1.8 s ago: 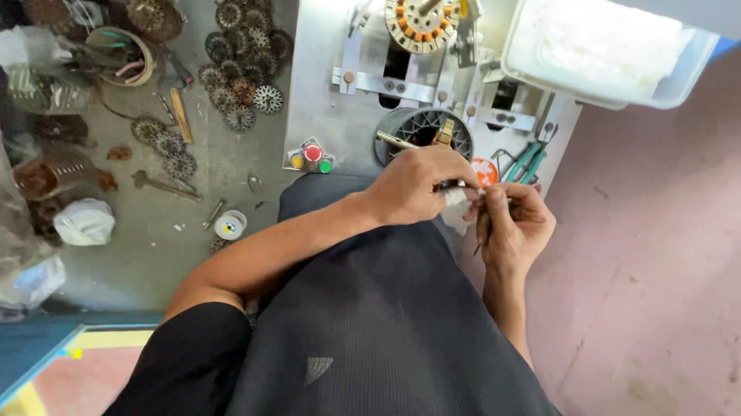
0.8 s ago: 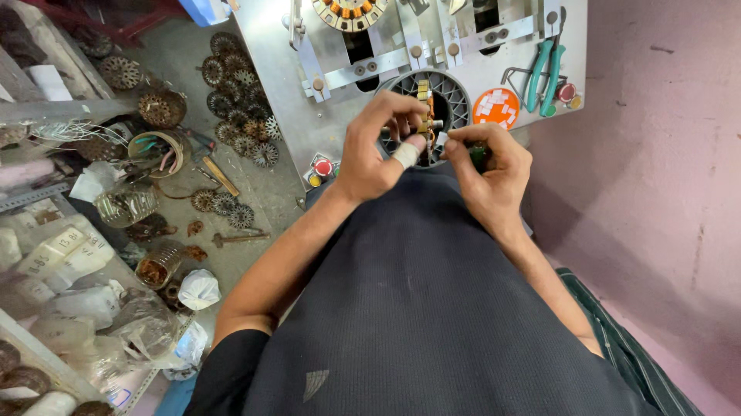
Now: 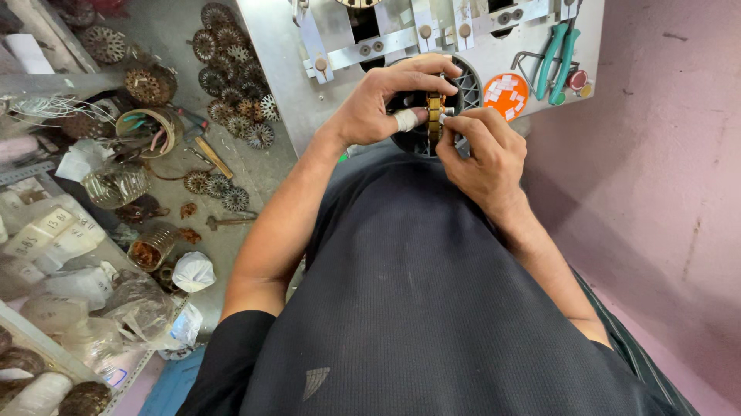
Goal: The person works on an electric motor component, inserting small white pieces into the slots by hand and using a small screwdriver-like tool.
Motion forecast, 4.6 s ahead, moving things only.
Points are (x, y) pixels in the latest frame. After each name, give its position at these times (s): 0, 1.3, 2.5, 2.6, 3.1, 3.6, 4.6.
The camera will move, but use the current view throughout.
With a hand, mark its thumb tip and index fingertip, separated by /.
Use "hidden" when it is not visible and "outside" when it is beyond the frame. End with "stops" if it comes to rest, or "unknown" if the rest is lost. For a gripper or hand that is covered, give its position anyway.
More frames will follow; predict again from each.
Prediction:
copper-wound motor stator with shaft: (434, 116) (433, 126) (442, 121) (446, 117) (448, 122) (448, 124) (448, 110)
small green screwdriver: (461, 141) (488, 107) (493, 145) (479, 152) (469, 146) (499, 137) (504, 99)
left hand: (420, 121)/(449, 92) (432, 134)/(454, 92) (453, 159)/(455, 67) (446, 153)/(455, 69) (435, 123)/(450, 95) (433, 126)/(447, 100) (426, 117)/(450, 91)
right hand: (448, 124)/(450, 120) (451, 125)/(460, 114) (468, 135)/(517, 123) (464, 138)/(504, 144) (456, 132)/(481, 153) (476, 133)/(521, 135) (477, 102)/(518, 90)

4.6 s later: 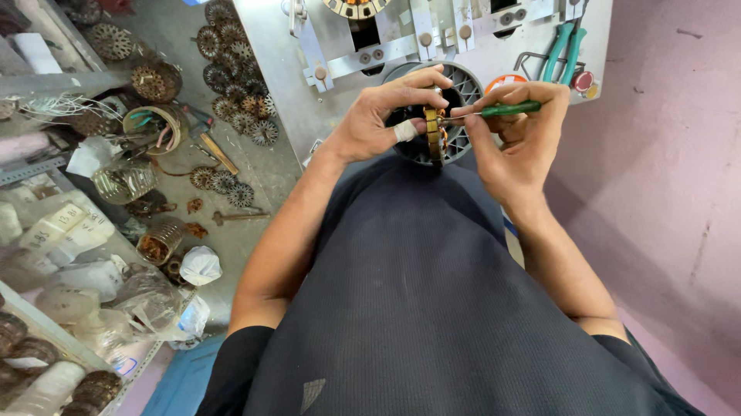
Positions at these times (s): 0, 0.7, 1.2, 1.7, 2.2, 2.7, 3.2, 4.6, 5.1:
copper-wound motor stator with shaft: (434, 132) (431, 119) (435, 115) (410, 84) (410, 84) (410, 84) (410, 84) (419, 125) (404, 125)
small green screwdriver: (496, 111) (571, 93) (509, 103) (511, 103) (528, 126) (498, 145) (486, 137) (471, 124) (475, 97)
small white insulation piece: hidden hidden hidden hidden (483, 113) (452, 131) (450, 126) hidden hidden
left hand: (421, 128)/(442, 104) (417, 126)/(440, 100) (413, 116)/(434, 69) (367, 55)/(362, 49) (469, 126)/(467, 99) (437, 141)/(439, 135) (426, 138)/(429, 113) (419, 121)/(438, 101) (420, 126)/(436, 89)
right hand: (470, 114)/(509, 102) (546, 78)/(554, 77) (494, 102)/(504, 96) (502, 101)/(508, 92) (486, 111)/(504, 102) (460, 131)/(467, 120) (459, 126)/(467, 115) (443, 125)/(446, 113) (443, 121)/(446, 109)

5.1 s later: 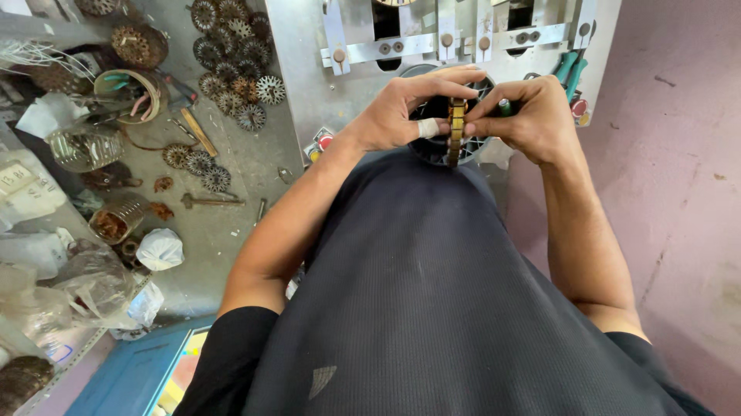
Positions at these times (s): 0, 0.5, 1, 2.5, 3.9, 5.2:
copper-wound motor stator with shaft: (456, 127) (449, 127) (459, 118) (480, 126) (487, 120) (491, 112)
small green screwdriver: (505, 107) (505, 111) (497, 110) (507, 124) (516, 103) (514, 98)
left hand: (448, 130)/(471, 95) (443, 130)/(470, 93) (437, 121)/(467, 82) (436, 122)/(471, 92) (446, 111)/(476, 84) (430, 108)/(464, 70)
right hand: (468, 127)/(473, 117) (465, 128)/(472, 112) (467, 118)/(472, 110) (490, 122)/(521, 115) (487, 102)/(521, 83) (495, 94)/(509, 89)

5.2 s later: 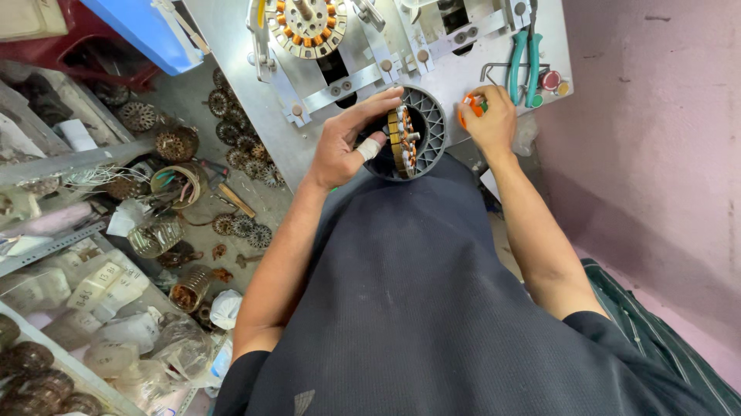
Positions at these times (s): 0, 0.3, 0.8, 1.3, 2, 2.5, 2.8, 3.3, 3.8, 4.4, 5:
copper-wound motor stator with shaft: (402, 140) (402, 141) (401, 134) (357, 123) (357, 123) (357, 123) (357, 123) (390, 142) (389, 141) (381, 150) (381, 152)
small green screwdriver: (480, 105) (484, 109) (495, 109) (494, 109) (487, 115) (458, 163) (452, 152) (462, 153) (450, 154) (467, 133) (463, 125)
small white insulation piece: hidden hidden hidden hidden (463, 104) (415, 152) (419, 149) (424, 134) (424, 132) hidden hidden
left hand: (381, 139)/(398, 102) (382, 142)/(399, 104) (383, 138)/(396, 112) (384, 147)/(396, 126) (406, 150)/(405, 125) (405, 156)/(405, 147) (407, 152)/(406, 141) (401, 145)/(418, 113) (403, 142)/(419, 118) (410, 152)/(422, 121) (407, 150)/(425, 119)
right hand: (462, 106)/(473, 98) (469, 105)/(476, 103) (479, 109)/(484, 104) (479, 109)/(479, 99) (467, 109)/(464, 100) (424, 150)/(425, 144) (428, 147)/(431, 141) (430, 140)/(432, 131) (426, 142)/(426, 134) (433, 151)/(435, 141) (431, 148)/(436, 135)

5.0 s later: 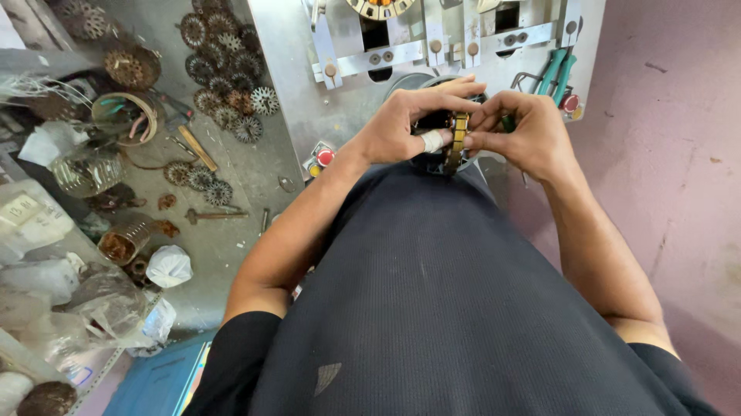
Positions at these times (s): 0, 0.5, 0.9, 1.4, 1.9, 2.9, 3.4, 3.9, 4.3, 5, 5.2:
copper-wound motor stator with shaft: (457, 139) (460, 135) (461, 142) (458, 143) (456, 142) (457, 140) (458, 139) (458, 121) (439, 115) stops
small green screwdriver: (508, 122) (505, 132) (494, 141) (540, 134) (519, 136) (536, 118) (504, 106) (548, 87) (527, 65) stops
left hand: (445, 138)/(475, 109) (445, 143)/(474, 106) (448, 146)/(471, 120) (446, 149)/(470, 123) (442, 149)/(469, 120) (440, 146)/(473, 117) (439, 143)/(472, 116) (430, 132)/(464, 77) (427, 116)/(432, 68) (388, 76)/(384, 58) (392, 78)/(388, 59)
right hand: (468, 141)/(476, 127) (466, 139)/(473, 128) (465, 134)/(475, 135) (547, 126)/(566, 116) (494, 132)/(544, 120) (509, 122)/(551, 90) (467, 135)/(475, 127) (523, 89)/(532, 75) (516, 64)/(520, 59) outside outside

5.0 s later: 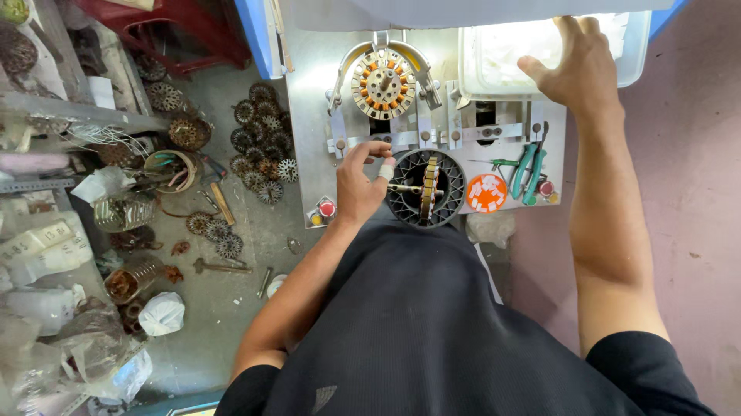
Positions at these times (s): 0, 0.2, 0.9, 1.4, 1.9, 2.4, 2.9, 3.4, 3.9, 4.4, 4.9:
bunch of translucent white insulation strips: hidden hidden hidden hidden (549, 26) (547, 57) (548, 40) (566, 17) (473, 192) (459, 186) (473, 191)
left hand: (390, 160)/(387, 147) (393, 161)/(391, 147) (393, 155)/(388, 142) (397, 136)/(391, 120) (409, 149)/(407, 136) (421, 152)/(420, 138) (417, 155)/(417, 141) (454, 155)/(454, 135) (472, 192)/(478, 182) (457, 191)/(468, 180) (467, 195)/(470, 182)
right hand: (526, 65)/(559, 23) (514, 70)/(538, 33) (534, 58)/(535, 49) (496, 74)/(517, 45) (549, 42)/(556, 25) (541, 42)/(533, 42) (537, 50)/(538, 32) (557, 22)/(551, 13) (464, 192)/(455, 179) (519, 157)/(517, 197) (505, 179)/(504, 222)

